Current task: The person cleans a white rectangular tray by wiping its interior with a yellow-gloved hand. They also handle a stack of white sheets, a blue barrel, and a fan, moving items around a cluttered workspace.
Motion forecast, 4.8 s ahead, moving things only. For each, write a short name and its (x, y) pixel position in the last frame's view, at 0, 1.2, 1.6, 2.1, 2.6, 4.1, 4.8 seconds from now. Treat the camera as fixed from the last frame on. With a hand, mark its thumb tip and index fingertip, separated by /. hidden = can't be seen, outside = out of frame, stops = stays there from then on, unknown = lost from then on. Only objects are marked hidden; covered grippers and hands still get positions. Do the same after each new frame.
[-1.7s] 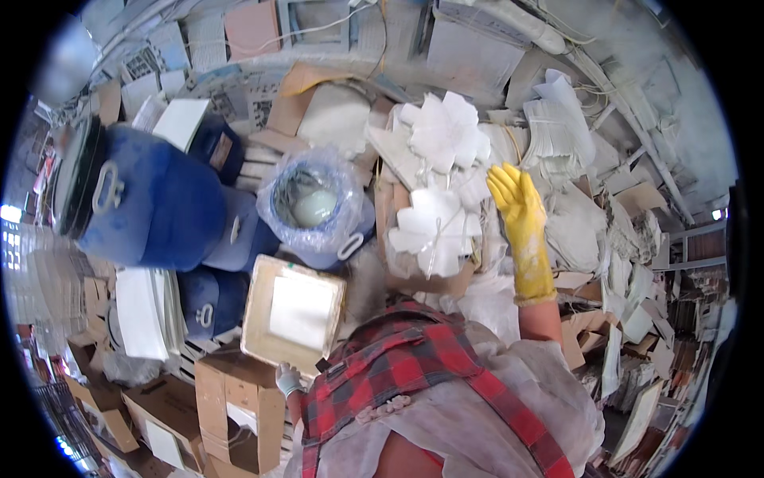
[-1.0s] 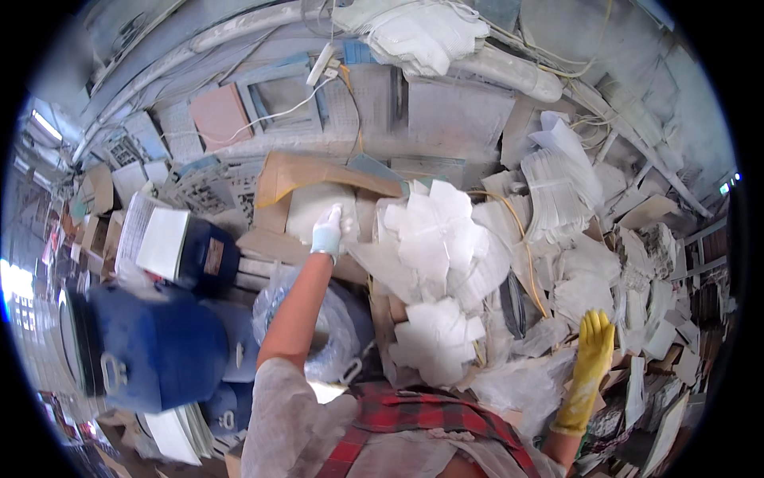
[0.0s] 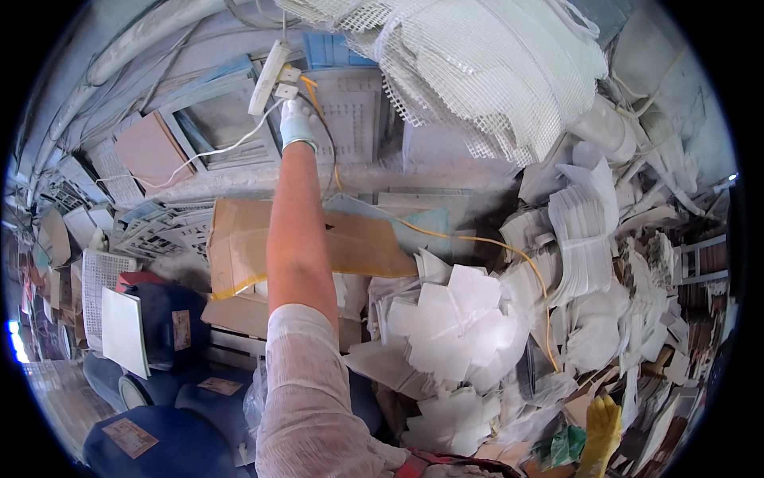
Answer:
white power strip: (269, 78) (268, 82) (265, 71) (244, 73) (220, 85) (266, 99) (269, 98)
left hand: (290, 99)/(294, 94) (295, 95)/(299, 99) (291, 92)/(281, 98) (272, 92)/(248, 102) (253, 109)/(206, 129) (292, 130)/(261, 111) (294, 124)/(261, 109)
right hand: (618, 410)/(606, 395) (613, 413)/(600, 401) (611, 404)/(596, 394) (610, 396)/(594, 388) (606, 399)/(589, 392) (596, 407)/(582, 392) (595, 411)/(581, 401)

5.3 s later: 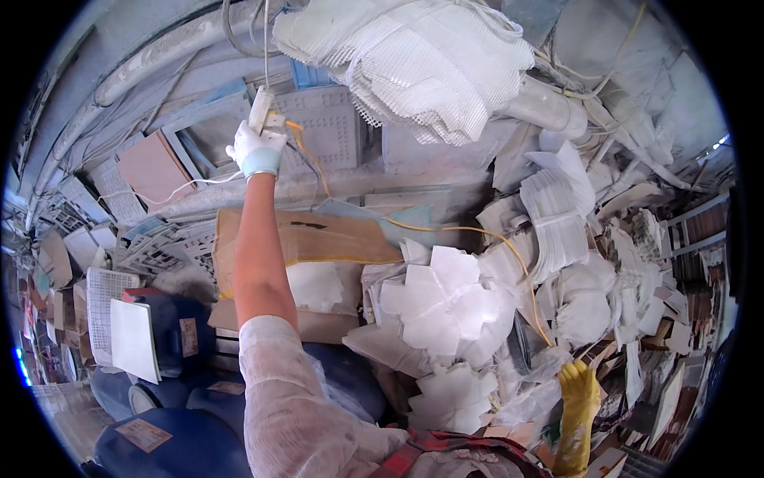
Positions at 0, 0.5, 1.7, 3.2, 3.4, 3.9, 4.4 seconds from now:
left hand: (277, 133)/(252, 124) (300, 199)/(264, 177) outside outside outside stops
right hand: (595, 375)/(579, 362) (600, 374)/(584, 360) outside outside outside outside outside

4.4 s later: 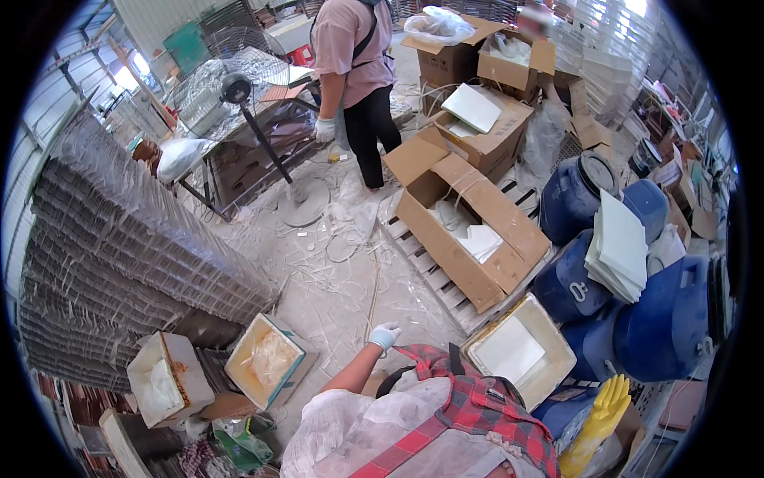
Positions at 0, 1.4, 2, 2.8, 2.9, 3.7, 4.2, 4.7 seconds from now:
left hand: (401, 331)/(397, 327) (394, 332)/(389, 330) (384, 331)/(373, 338) (433, 307)/(431, 307) (442, 313)/(440, 314) (464, 356)/(459, 352) (469, 364)/(464, 361) (499, 411)/(498, 408)
right hand: (627, 401)/(625, 381) (629, 389)/(627, 370) (629, 396)/(630, 375) outside outside (567, 426)/(561, 428) (566, 431)/(559, 435) (550, 449)/(547, 452)

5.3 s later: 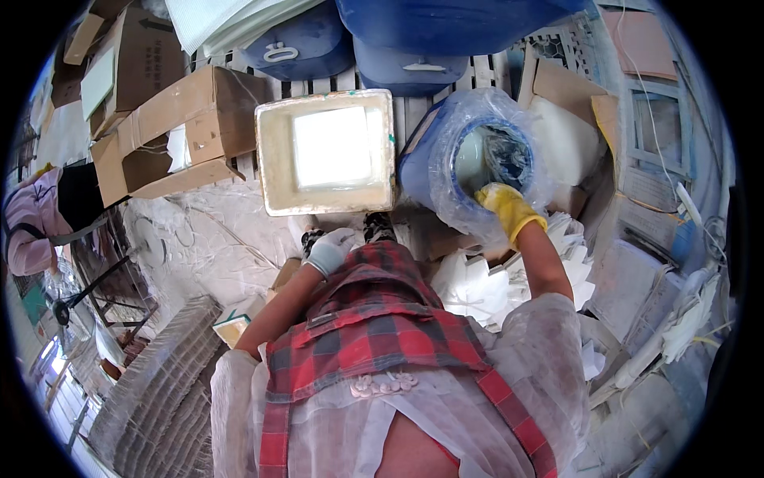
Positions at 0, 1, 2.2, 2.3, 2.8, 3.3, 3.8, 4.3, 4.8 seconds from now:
left hand: (354, 241)/(354, 234) (400, 212)/(401, 211) (386, 199)/(387, 198) (386, 198)/(387, 197) (384, 197)/(384, 195) (381, 196)/(381, 193) (374, 195)/(376, 196) (336, 188)/(340, 185) (281, 239)/(284, 234)
right hand: (478, 192)/(483, 194) (491, 189)/(497, 187) (498, 187)/(499, 182) (498, 186)/(499, 182) (498, 190)/(500, 185) (496, 188)/(498, 183) (499, 181)/(500, 176) (493, 165)/(495, 162) (512, 140)/(511, 140)

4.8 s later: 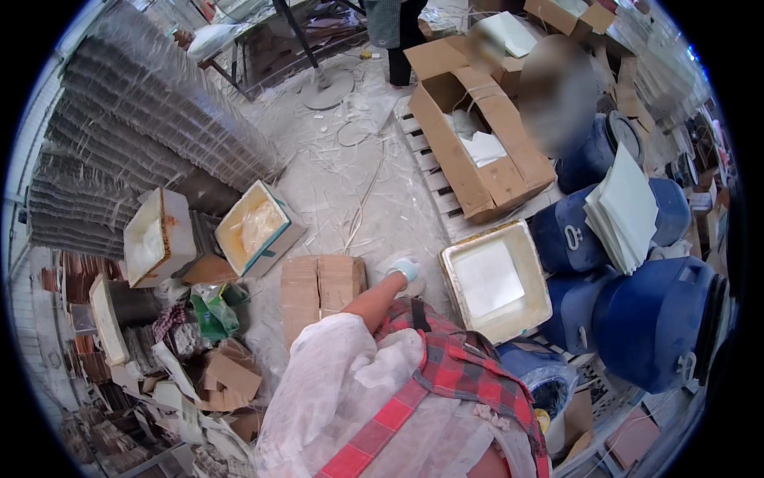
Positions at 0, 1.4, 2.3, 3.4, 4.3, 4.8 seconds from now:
left hand: (417, 265)/(417, 264) (372, 254)/(368, 257) (380, 255)/(374, 259) unknown

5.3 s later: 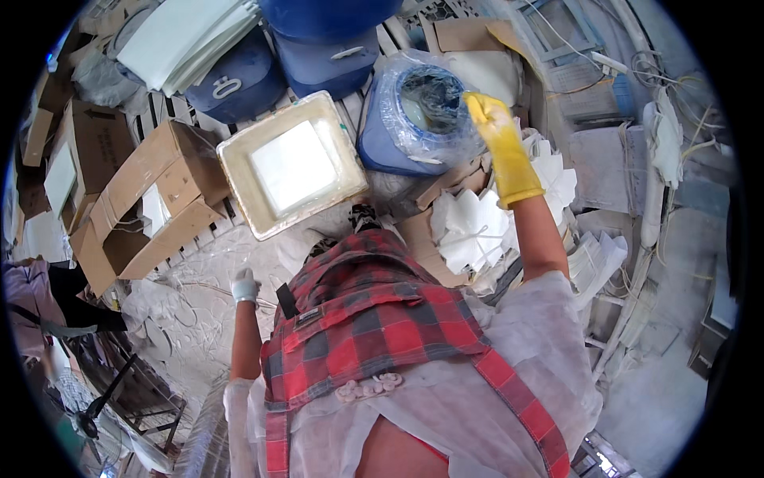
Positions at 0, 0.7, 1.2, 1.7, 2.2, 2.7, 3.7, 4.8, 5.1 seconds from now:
open blue barrel with plastic liner: (418, 116) (418, 116) (420, 116) (418, 118) (418, 119) (418, 119) (412, 132) stops
left hand: (250, 270)/(252, 272) (442, 199)/(444, 194) (451, 185)/(452, 182) (434, 181)/(432, 182) (419, 184)/(422, 186) (419, 175)/(417, 176) (409, 171)/(404, 166) (396, 156)/(395, 157) (353, 155)/(357, 157)
right hand: (469, 102)/(467, 103) (409, 89)/(408, 95) (440, 138)/(451, 140) (446, 134)/(461, 135) (455, 139)/(468, 135) (469, 135)/(469, 137) (465, 166)/(459, 164) (460, 144)/(458, 141) (442, 147)/(442, 143)

